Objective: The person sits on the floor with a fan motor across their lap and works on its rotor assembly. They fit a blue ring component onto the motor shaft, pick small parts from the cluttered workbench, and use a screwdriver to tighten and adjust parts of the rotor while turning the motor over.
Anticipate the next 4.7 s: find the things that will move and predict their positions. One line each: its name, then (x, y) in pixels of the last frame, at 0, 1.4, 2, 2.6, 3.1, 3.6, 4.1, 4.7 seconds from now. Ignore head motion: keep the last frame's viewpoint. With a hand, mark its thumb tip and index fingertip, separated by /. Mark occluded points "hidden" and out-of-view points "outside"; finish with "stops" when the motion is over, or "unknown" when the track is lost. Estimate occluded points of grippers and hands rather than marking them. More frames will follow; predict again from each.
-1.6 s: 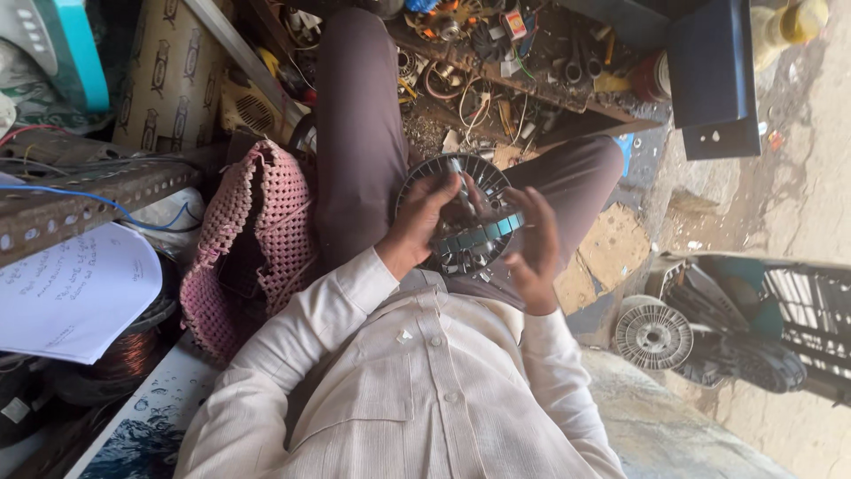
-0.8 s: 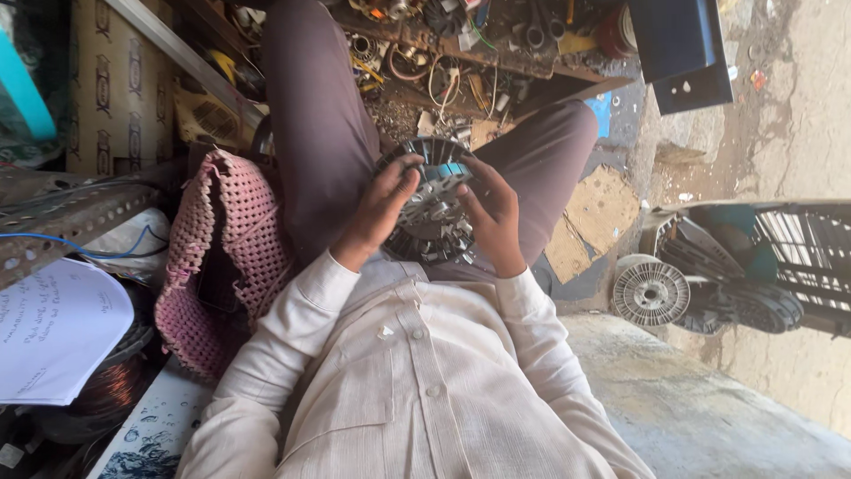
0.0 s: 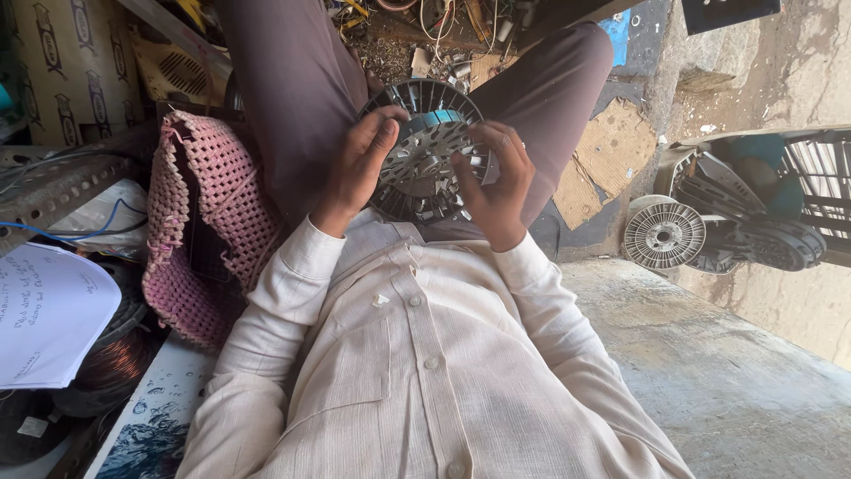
left hand: (397, 123)/(411, 120) (395, 143)/(402, 124) (401, 141)/(404, 116) (404, 137)/(410, 121) (403, 138)/(406, 129) (396, 175)/(389, 135) (396, 130)/(401, 101) (391, 83)/(394, 68)
right hand: (455, 154)/(470, 133) (411, 156)/(432, 118) (420, 159)/(433, 120) (415, 162)/(434, 123) (402, 163)/(432, 120) (417, 163)/(430, 117) (421, 144)/(453, 112) (440, 144)/(464, 106)

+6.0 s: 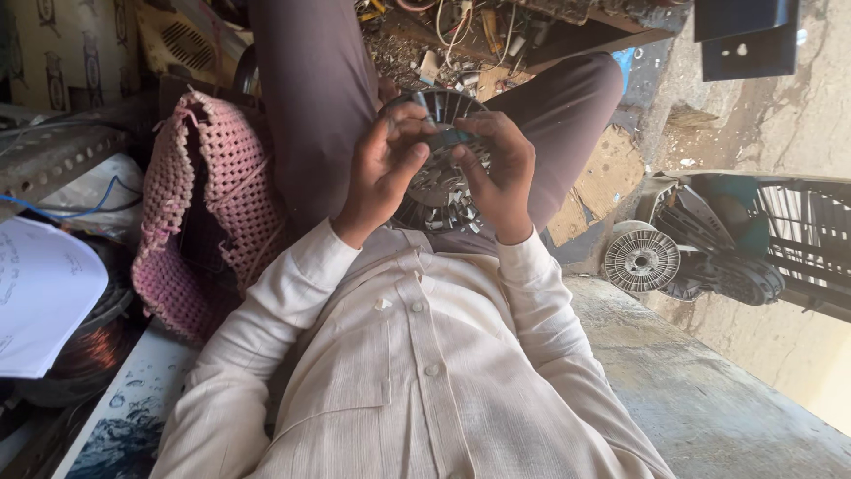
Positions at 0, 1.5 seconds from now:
left hand: (426, 147)/(424, 112) (418, 141)/(421, 133)
right hand: (454, 147)/(459, 124) (429, 166)/(459, 121)

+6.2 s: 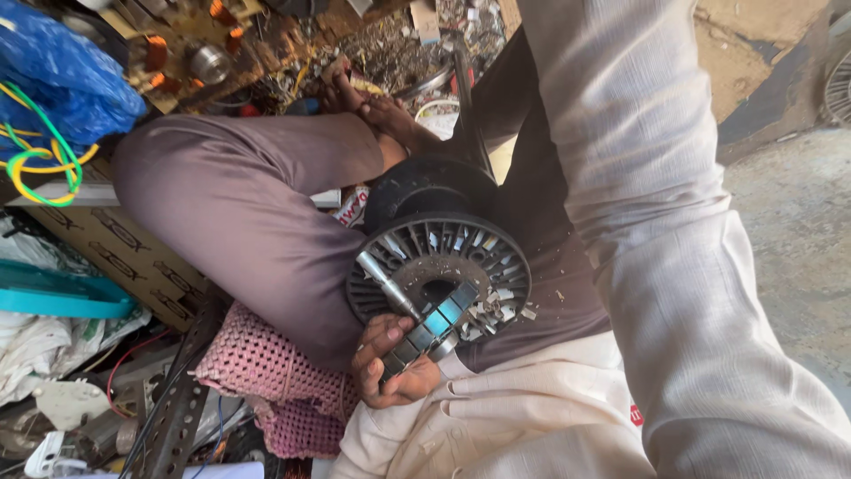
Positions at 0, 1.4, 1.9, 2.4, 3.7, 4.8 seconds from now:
blue-rimmed fan motor core with shaft: (431, 333) (443, 321) (436, 312) (439, 277) (443, 238) (447, 252)
blue-handled screwdriver: hidden hidden hidden outside (472, 379) (555, 332)
left hand: (388, 386)/(370, 360) (403, 370)/(392, 344) (423, 341)/(400, 315) (413, 304)/(407, 289) (440, 260)/(411, 253) (450, 261)/(420, 256)

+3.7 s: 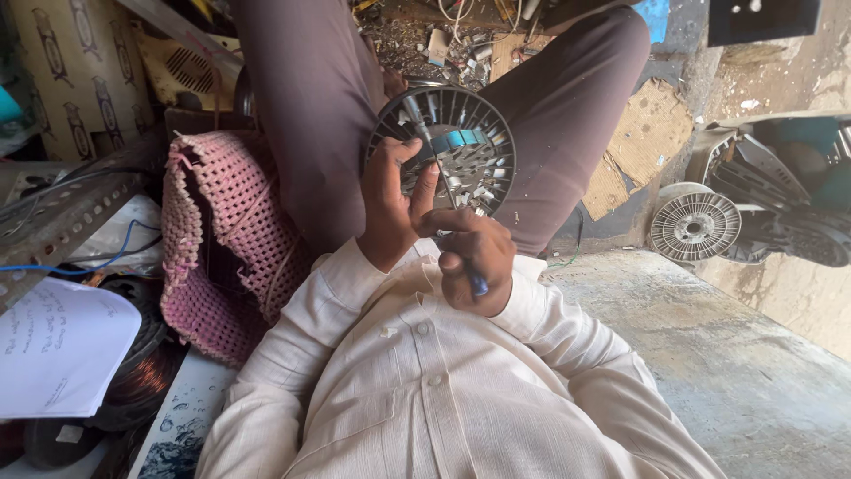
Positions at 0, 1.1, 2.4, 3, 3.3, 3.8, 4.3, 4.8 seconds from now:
blue-handled screwdriver: (461, 229) (544, 193) (472, 236) (540, 215) (531, 223) (531, 223) (512, 232) (500, 232)
left hand: (432, 171)/(414, 153) (451, 162)/(433, 145) (432, 164)/(413, 148) (416, 174)/(404, 148) (444, 164)/(437, 129) (441, 174)/(423, 122) (441, 167)/(419, 125) (440, 170)/(421, 116)
right hand: (444, 249)/(450, 243) (517, 203)/(507, 194) (472, 261)/(465, 248) (551, 229)/(555, 215) (544, 238)/(538, 223) (544, 240)/(538, 224) (522, 250)/(516, 239) (506, 240)/(503, 238)

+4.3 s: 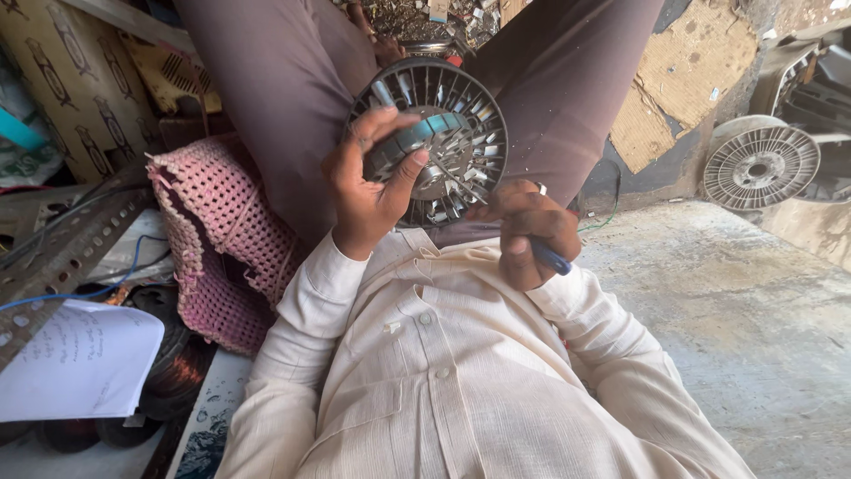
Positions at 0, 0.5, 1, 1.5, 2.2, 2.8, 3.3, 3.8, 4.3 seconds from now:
blue-handled screwdriver: (503, 217) (488, 220) (489, 221) (483, 210) (490, 212) (494, 207) (497, 211) (492, 216) (485, 188)
left hand: (424, 150)/(393, 109) (423, 155)/(393, 99) (424, 155)/(392, 98) (427, 156)/(394, 97) (421, 159)/(393, 94) (423, 158)/(410, 107) (425, 165)/(403, 104) (422, 183)/(403, 111) (421, 172)/(396, 100)
right hand: (514, 237)/(509, 224) (493, 229)/(493, 225) (483, 230)/(487, 223) (479, 222)/(483, 217) (492, 217)/(495, 217) (493, 217)/(498, 215) (496, 215)/(498, 216) (491, 220)/(494, 220) (477, 188)/(481, 188)

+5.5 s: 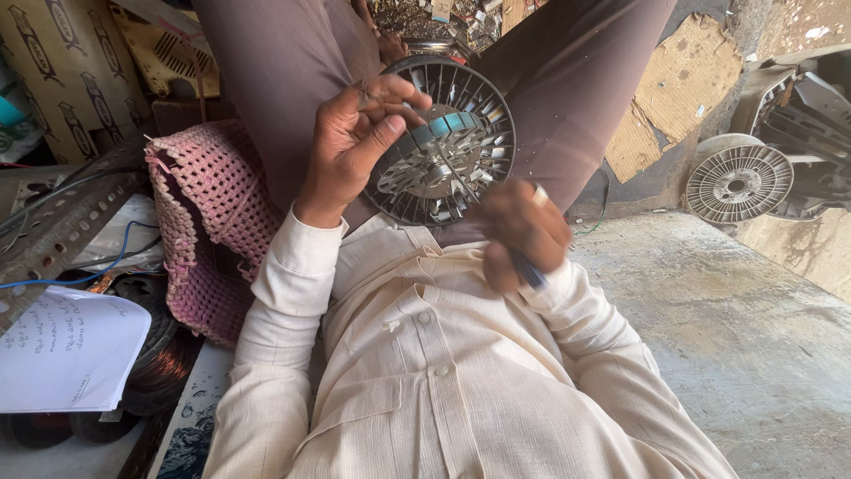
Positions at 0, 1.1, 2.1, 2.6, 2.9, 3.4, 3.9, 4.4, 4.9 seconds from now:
blue-handled screwdriver: (488, 216) (490, 211) (505, 205) (471, 201) (492, 217) (522, 211) (511, 206) (500, 208) (507, 205)
left hand: (405, 121)/(412, 92) (424, 106)/(423, 87) (425, 128)/(433, 98) (428, 121)/(430, 104) (425, 125)/(434, 99) (456, 143)/(465, 95) (404, 167)/(391, 131) (397, 157)/(404, 102) (403, 153)/(410, 103)
right hand: (486, 231)/(490, 226) (498, 227)/(493, 219) (505, 210)/(502, 208) (455, 201)/(461, 199) (490, 221)/(490, 221) (538, 222)/(527, 219) (524, 222)/(513, 215) (518, 222)/(507, 215) (518, 217)/(503, 202)

